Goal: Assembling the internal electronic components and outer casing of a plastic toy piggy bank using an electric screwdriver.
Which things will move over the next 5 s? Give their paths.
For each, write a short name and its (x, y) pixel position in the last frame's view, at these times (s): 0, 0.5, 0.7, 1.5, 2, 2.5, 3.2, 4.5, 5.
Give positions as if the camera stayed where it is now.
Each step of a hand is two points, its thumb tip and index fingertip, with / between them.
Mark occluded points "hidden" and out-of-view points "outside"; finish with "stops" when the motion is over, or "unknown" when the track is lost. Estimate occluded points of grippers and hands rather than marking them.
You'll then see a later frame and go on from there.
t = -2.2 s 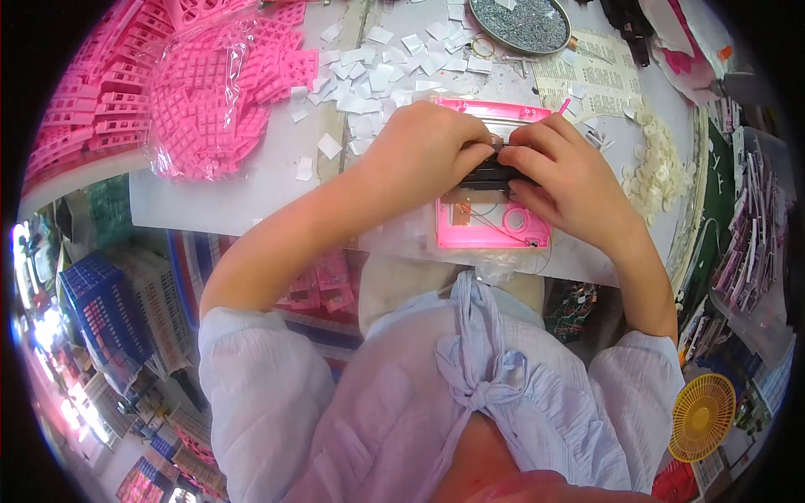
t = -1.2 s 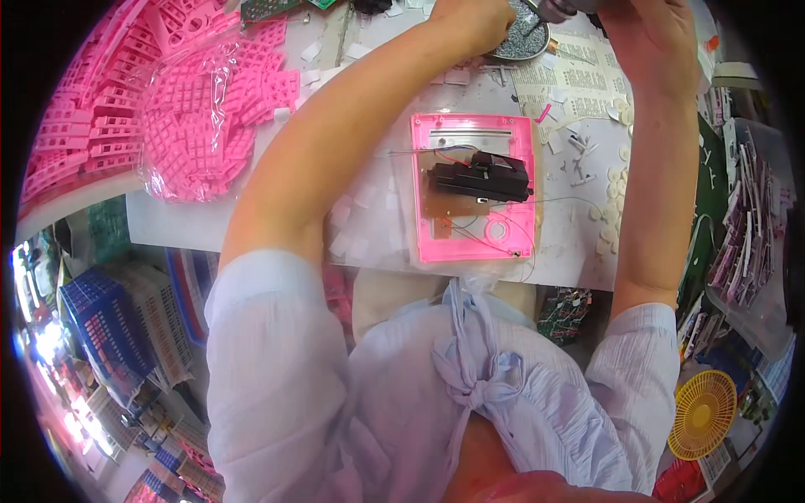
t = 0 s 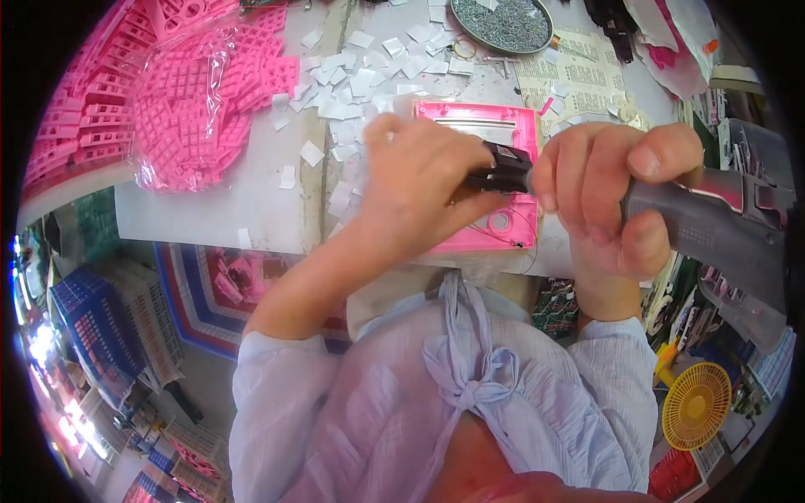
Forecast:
black plastic motor module: (498, 169) (486, 173) (484, 174) (485, 147) (477, 124) (471, 122) (496, 114) (510, 117) (515, 124)
gray electric screwdriver: (692, 220) (675, 197) (667, 199) (672, 16) (672, 16) (672, 16) (665, 31) (702, 121) (629, 49)
left hand: (483, 192)/(482, 163) (462, 197)/(465, 158) (465, 198)/(465, 159) (458, 179)/(437, 128) (466, 184)/(450, 123) (475, 74)/(461, 59) (551, 37)/(523, 18) (494, 145)/(486, 118) (494, 143)/(493, 115)
right hand: (644, 234)/(640, 130) (551, 183)/(556, 117) (533, 189)/(544, 131) (510, 171)/(499, 124) (502, 126)/(506, 100) (499, 139)/(496, 108) (673, 50)/outside (607, 87)/(598, 47) (495, 71)/(492, 53)

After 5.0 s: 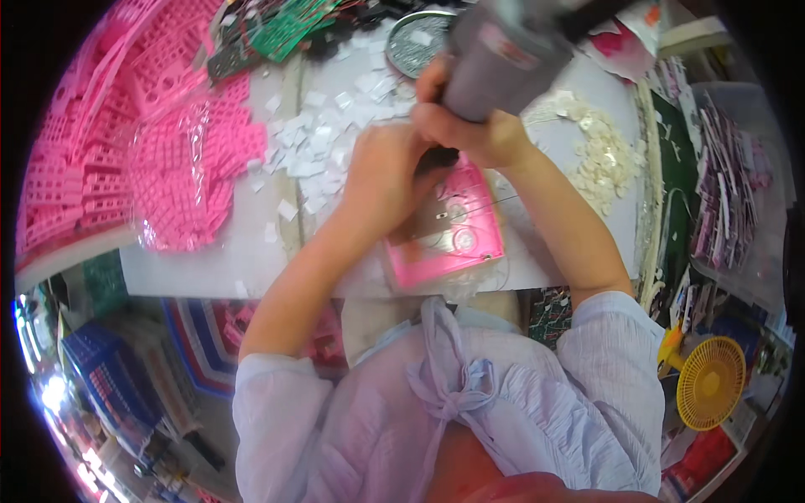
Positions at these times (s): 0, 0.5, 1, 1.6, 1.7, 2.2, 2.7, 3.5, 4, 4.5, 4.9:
pink plastic front panel: (443, 220) (230, 354) hidden hidden hidden hidden hidden hidden hidden hidden hidden
black plastic motor module: (438, 158) (199, 329) hidden hidden hidden hidden hidden hidden hidden hidden hidden
gray electric screwdriver: (503, 60) (616, 18) stops
dark pink round knob: hidden hidden (537, 166) (460, 207) stops
pink plastic front panel: hidden hidden hidden hidden hidden hidden (391, 79) (338, 181) (337, 182) (398, 153) (388, 121)
Hello Kitty printed faceplate: hidden hidden hidden hidden hidden hidden hidden hidden (743, 190) (667, 161) (403, 183)
left hand: (443, 173)/(438, 148) (207, 339)/(197, 315) (359, 289)/(363, 264) (435, 264)/(444, 219) (356, 170)/(352, 125) unknown
right hand: (416, 113)/(413, 96) (601, 41)/(608, 42) (562, 156)/(555, 147) (467, 196)/(458, 189) (472, 197)/(461, 187) (476, 212)/(461, 192) (537, 85)/(502, 47) (650, 161)/(665, 140) (758, 195)/(763, 195) (703, 161)/(713, 148) (466, 189)/(493, 95)

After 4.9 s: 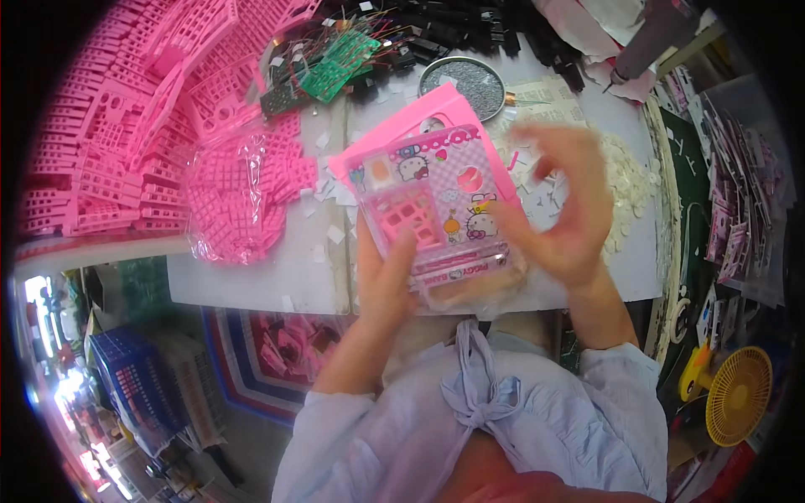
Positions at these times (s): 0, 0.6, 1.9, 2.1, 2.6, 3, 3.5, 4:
pink plastic front panel: (421, 157) (446, 175) (410, 209) (419, 197) (428, 182) (468, 230) stops
Hello Kitty printed faceplate: (434, 207) (417, 213) (413, 229) (427, 217) (424, 196) (453, 192) stops
left hand: (414, 233)/(381, 186) (420, 231)/(357, 180) (340, 197)/(356, 186) (344, 190)/(353, 177) (357, 209)/(386, 212) (408, 235)/(425, 215) (463, 276)/(475, 255) (447, 244)/(455, 226)
right hand: (484, 210)/(499, 131) (459, 236)/(469, 178) (475, 269)/(456, 207) (486, 257)/(472, 206) (477, 252)/(476, 202) (510, 203)/(491, 179) (508, 229)/(497, 188) (589, 164)/(587, 153)

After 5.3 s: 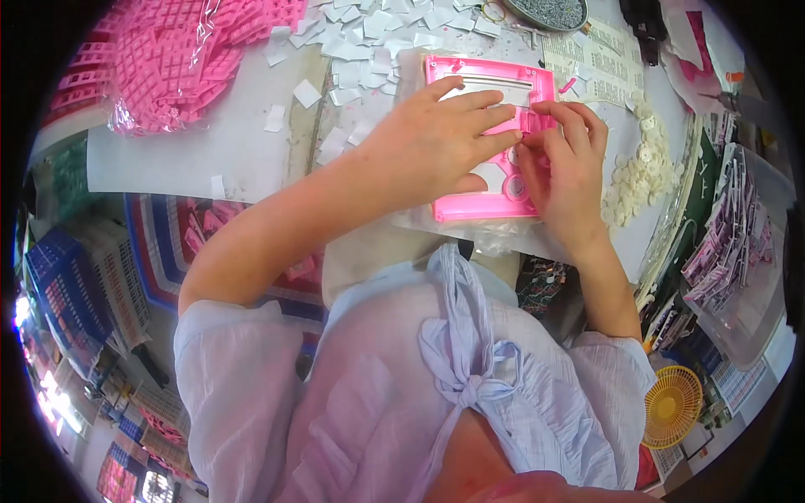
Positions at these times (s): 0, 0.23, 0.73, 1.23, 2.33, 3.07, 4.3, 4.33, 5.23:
gray electric screwdriver: hidden hidden hidden (692, 54) (710, 207) (744, 198) hidden hidden hidden
left hand: (468, 179)/(513, 136) (468, 177)/(512, 137) outside (541, 17)/(526, 10) (495, 184)/(507, 168) (364, 33)/(372, 9) (432, 225)/(428, 204) (421, 216)/(424, 195) outside

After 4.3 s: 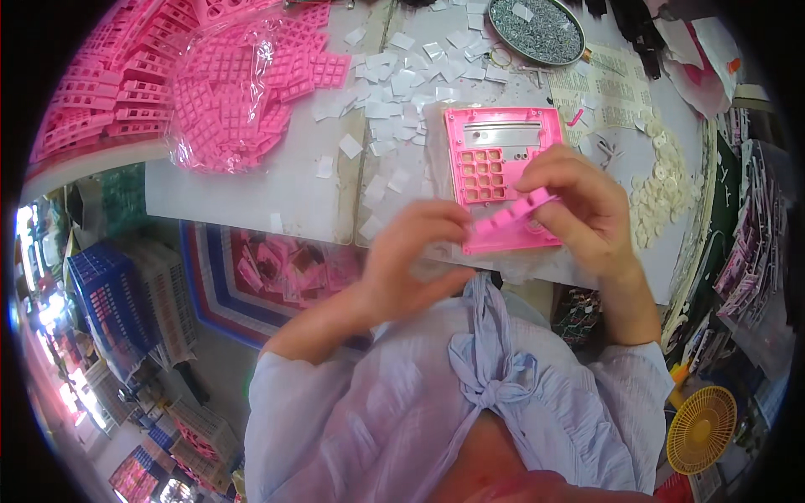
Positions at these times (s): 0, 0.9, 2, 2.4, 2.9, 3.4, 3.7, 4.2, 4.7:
pink keypad button grid: (511, 216) hidden (490, 179) stops
brown and green circuit board with wires: hidden outside (457, 59) (425, 123) (429, 136) (445, 146) (421, 146) (496, 247) (506, 256)
left hand: (449, 248)/(448, 230) outside (421, 95)/(461, 54) (410, 147)/(431, 139) (411, 151)/(432, 118) (420, 166)/(443, 105) (393, 163)/(417, 105) (477, 259)/(498, 233) (480, 275)/(496, 256)
right hand: (525, 221)/(512, 192) (483, 263)/(477, 169) (498, 48)/(488, 58) (540, 95)/(509, 82) (561, 100)/(520, 85) (487, 97)/(455, 110) (603, 126)/(567, 127) (651, 301)/(642, 259) (519, 281)/(491, 227)

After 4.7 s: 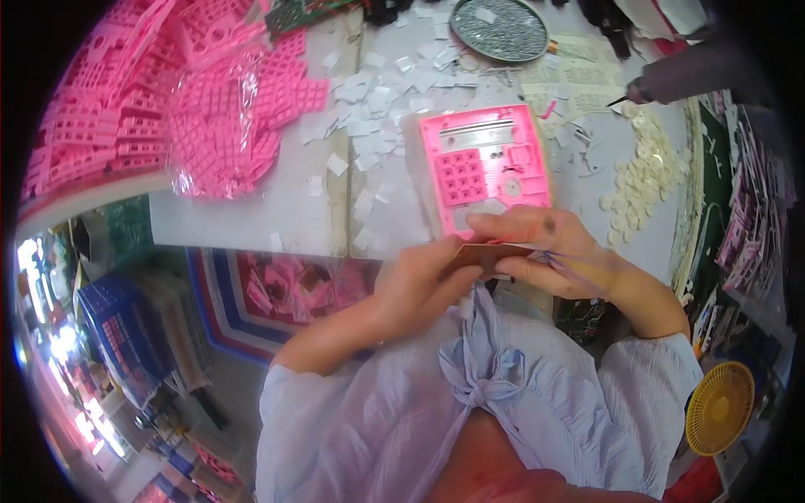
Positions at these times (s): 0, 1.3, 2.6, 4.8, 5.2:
gray electric screwdriver: (694, 72) (694, 72) hidden (607, 19) (627, 75)
brown and green circuit board with wires: (491, 253) (462, 175) (461, 170) (468, 173) (468, 174)
left hand: (468, 274)/(483, 254) (462, 243)/(461, 199) (441, 235)/(459, 200) (458, 206)/(456, 203) (456, 207)/(453, 206)
right hand: (504, 275)/(469, 226) (486, 188)/(475, 136) (487, 235)/(473, 186) outside (634, 80)/(576, 11)

